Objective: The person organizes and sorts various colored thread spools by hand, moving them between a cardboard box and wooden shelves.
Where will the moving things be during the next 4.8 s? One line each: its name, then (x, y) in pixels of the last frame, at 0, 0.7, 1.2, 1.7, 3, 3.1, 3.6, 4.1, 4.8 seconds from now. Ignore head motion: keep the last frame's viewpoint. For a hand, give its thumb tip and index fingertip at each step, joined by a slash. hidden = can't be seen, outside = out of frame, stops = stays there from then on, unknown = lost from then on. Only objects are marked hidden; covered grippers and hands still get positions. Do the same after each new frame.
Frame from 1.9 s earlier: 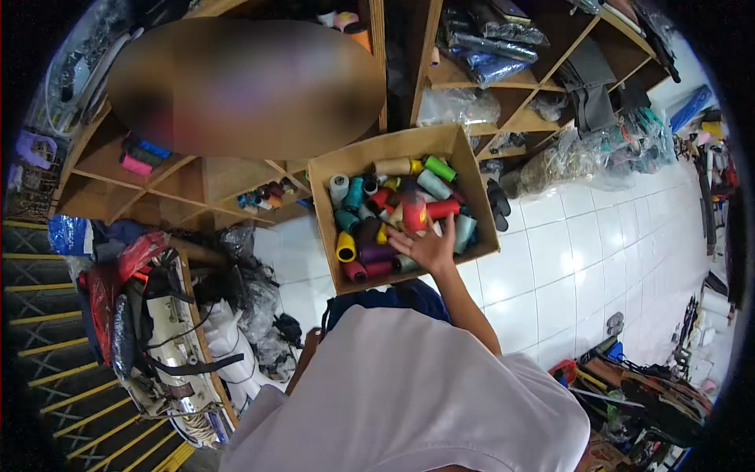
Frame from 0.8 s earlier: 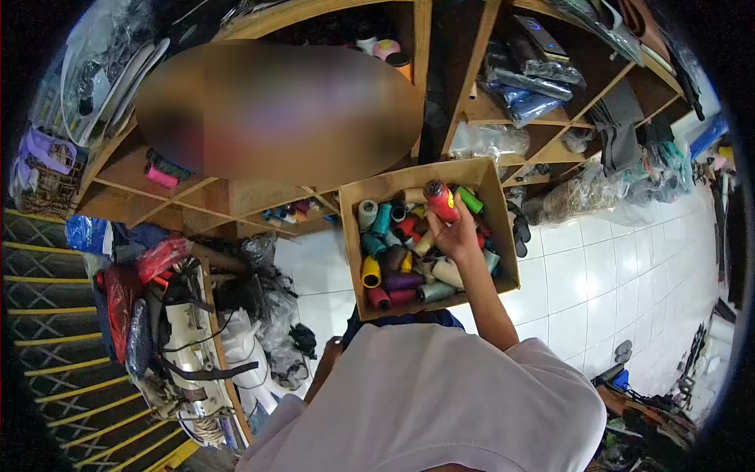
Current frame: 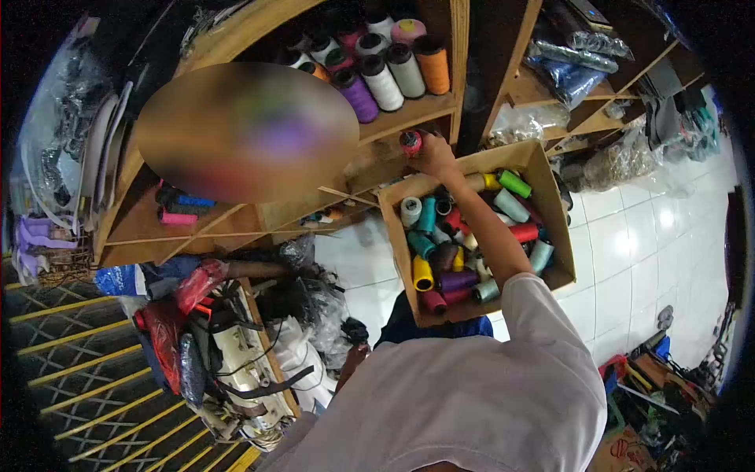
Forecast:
red thread spool: (412, 143) (417, 136) (412, 111) hidden (398, 104) (398, 96) stops
left hand: (365, 343)/(365, 342) (399, 254)/(389, 235) (398, 252)/(384, 236) (398, 251)/(383, 236) (397, 243)/(388, 233) (397, 244)/(388, 233) (402, 250)/(393, 236) (403, 251)/(393, 237) (448, 213)/(446, 207)
right hand: (409, 157)/(417, 138) (412, 153)/(424, 140) (404, 125)/(415, 108) (401, 104)/(411, 93) (391, 116)/(397, 105) (384, 117)/(391, 102) (535, 194)/(550, 172) (555, 214)/(566, 210) (556, 213)/(566, 211)

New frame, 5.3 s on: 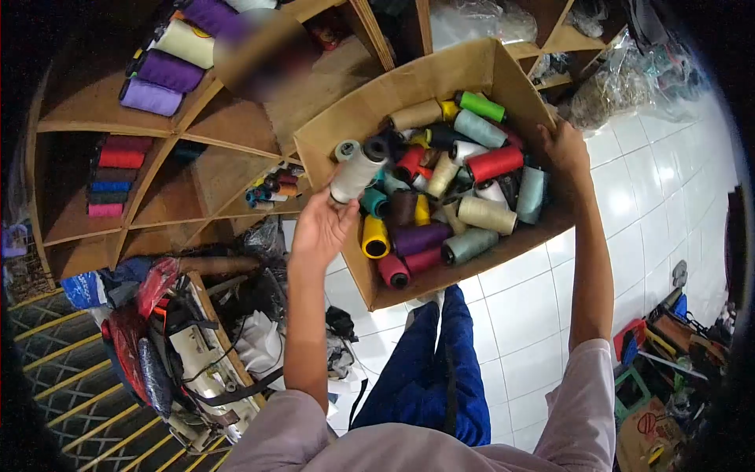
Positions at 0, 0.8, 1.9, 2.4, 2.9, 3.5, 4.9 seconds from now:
off-white thread spool: (357, 171) (325, 58) (340, 30) stops
left hand: (324, 186)/(340, 173) (317, 65)/(335, 64) (364, 78)/(353, 67) (357, 63)/(351, 49) (353, 62)/(342, 50) (352, 57)/(353, 44) (347, 67)/(341, 49)
right hand: (542, 126)/(554, 127) (542, 123)/(548, 115) (539, 123)/(544, 116) (539, 123)/(543, 111) unknown

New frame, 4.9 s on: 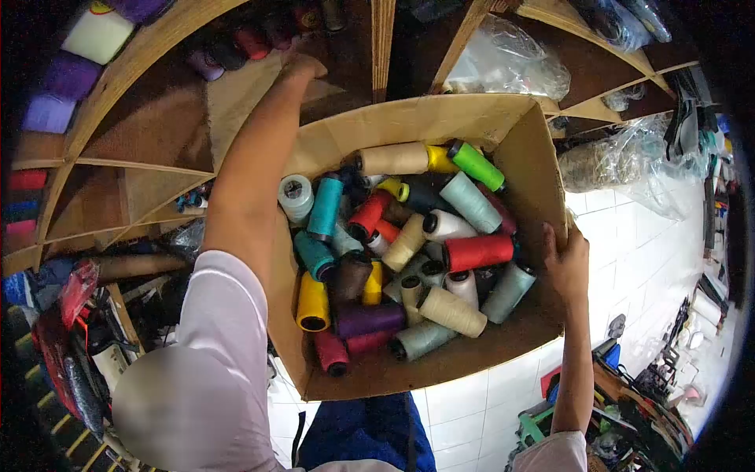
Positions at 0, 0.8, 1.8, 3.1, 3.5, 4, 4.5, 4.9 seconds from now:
large pale green thread spool: (295, 198) (295, 198) (295, 198) (295, 198) (295, 198) (298, 194) (315, 190) (329, 181)
left hand: (324, 65)/(324, 41) (320, 58)/(300, 33) (320, 73)/(308, 57) (294, 348)/(278, 335) (328, 350)/(285, 324) (315, 238)/(287, 192) (313, 234)/(298, 204) (336, 199)/(309, 169)

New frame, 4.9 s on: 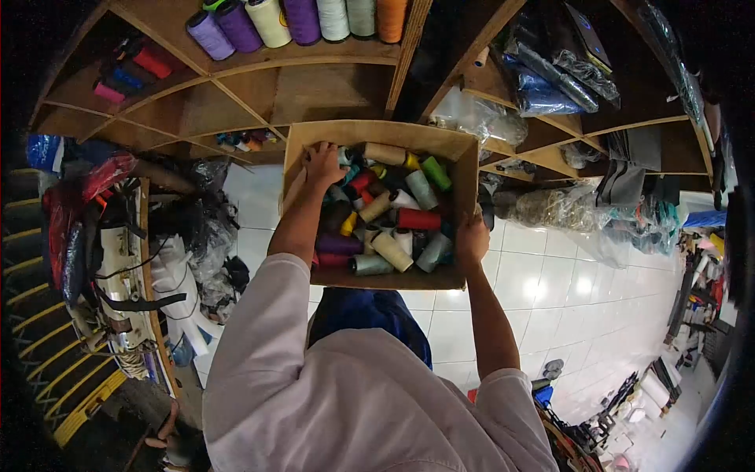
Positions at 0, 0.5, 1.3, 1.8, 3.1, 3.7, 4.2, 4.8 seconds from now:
large pale green thread spool: (340, 157) (335, 160) (362, 244) (411, 253) (417, 214) (397, 244) (407, 275) (390, 270)
light grey thread spool: (336, 188) (336, 188) (336, 188) (336, 188) (326, 178) (317, 241) (332, 265) (320, 245)
left hand: (343, 167)/(333, 144) (343, 168)/(328, 145) (352, 222)/(357, 222) (369, 159)/(364, 162) (307, 224)/(336, 205) (309, 248)/(326, 235) (342, 278)/(334, 260) (326, 285)/(316, 238)
right hand: (465, 215)/(475, 208) (465, 213)/(475, 207) (356, 264)/(373, 229) (425, 268)/(412, 248) (439, 239)/(429, 207) (417, 240)/(391, 224) (425, 280)/(412, 259) (420, 304)/(419, 231)

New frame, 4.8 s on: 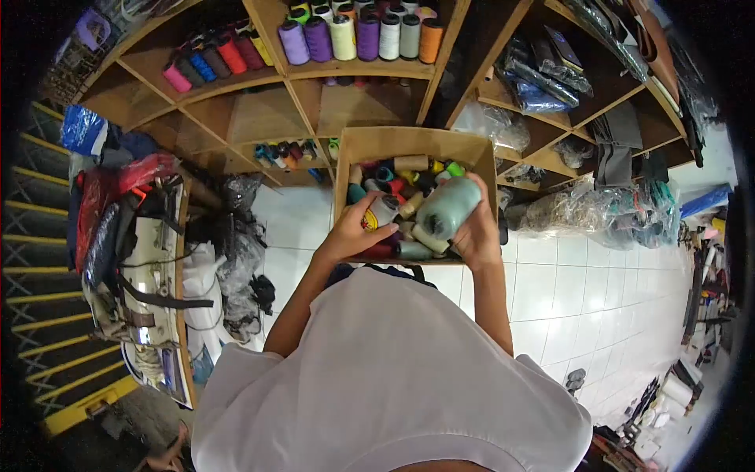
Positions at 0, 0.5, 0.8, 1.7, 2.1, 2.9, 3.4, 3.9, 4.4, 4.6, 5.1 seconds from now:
large pale green thread spool: (448, 209) (415, 160) (375, 178) (401, 173) (399, 171) (406, 177) (408, 184) (418, 190) (350, 192) (350, 189) (405, 194)
light grey thread spool: (380, 212) (325, 200) (324, 201) (369, 195) (375, 180) (390, 174) (387, 174) (396, 190) (327, 202) (326, 197) (350, 141)
clear plastic wrapper: hidden (438, 171) (394, 185) (404, 193) (407, 195) (424, 213) (420, 201) (424, 203) (425, 180) (369, 171) (369, 171)
left hand: (395, 228)/(385, 195) (336, 221)/(338, 190) (333, 220)/(335, 193) (384, 202)/(370, 187) (384, 179)/(377, 175) (401, 178)/(404, 165) (386, 186)/(408, 171) (390, 205)/(417, 179) (329, 209)/(342, 176) (329, 204)/(337, 175) (336, 143)/(352, 127)
right hand: (483, 200)/(469, 170) (441, 171)/(397, 147) (381, 181)/(371, 174) (404, 188)/(420, 186) (404, 184)/(424, 177) (434, 201)/(445, 196) (439, 192)/(444, 180) (433, 210)/(440, 192) (416, 177)/(431, 172) (378, 163)/(417, 150) (410, 205)/(402, 191)

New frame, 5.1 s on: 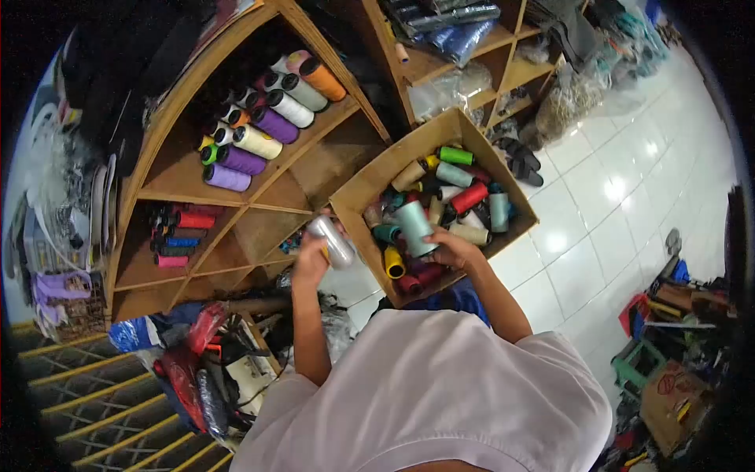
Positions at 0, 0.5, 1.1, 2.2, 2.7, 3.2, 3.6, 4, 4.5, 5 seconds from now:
large pale green thread spool: (415, 228) (416, 231) (412, 233) (394, 212) (345, 155) (311, 149) (309, 152) stops
light grey thread spool: (332, 242) (310, 162) (293, 162) (320, 150) hidden hidden hidden hidden hidden hidden
clear plastic wrapper: (375, 215) (375, 215) (375, 215) (375, 215) (375, 215) (375, 215) (375, 215) (376, 214) (385, 213) (475, 114)
left hand: (325, 242)/(328, 211) (315, 159)/(294, 147) (291, 165)/(275, 154) (384, 221)/(391, 198) (324, 161)/(319, 146) (305, 152)/(286, 146) (303, 156)/(290, 157) (302, 157)/(293, 152) (319, 169)/(313, 156) (351, 352)/(348, 345)
right hand: (425, 239)/(412, 223) (420, 246)/(416, 226) (412, 255)/(419, 231) (394, 243)/(393, 209) (394, 242)/(397, 214) (399, 242)/(400, 222) (402, 226)/(406, 215) (390, 224)/(388, 199) (400, 216)/(404, 200) (481, 121)/(493, 110)

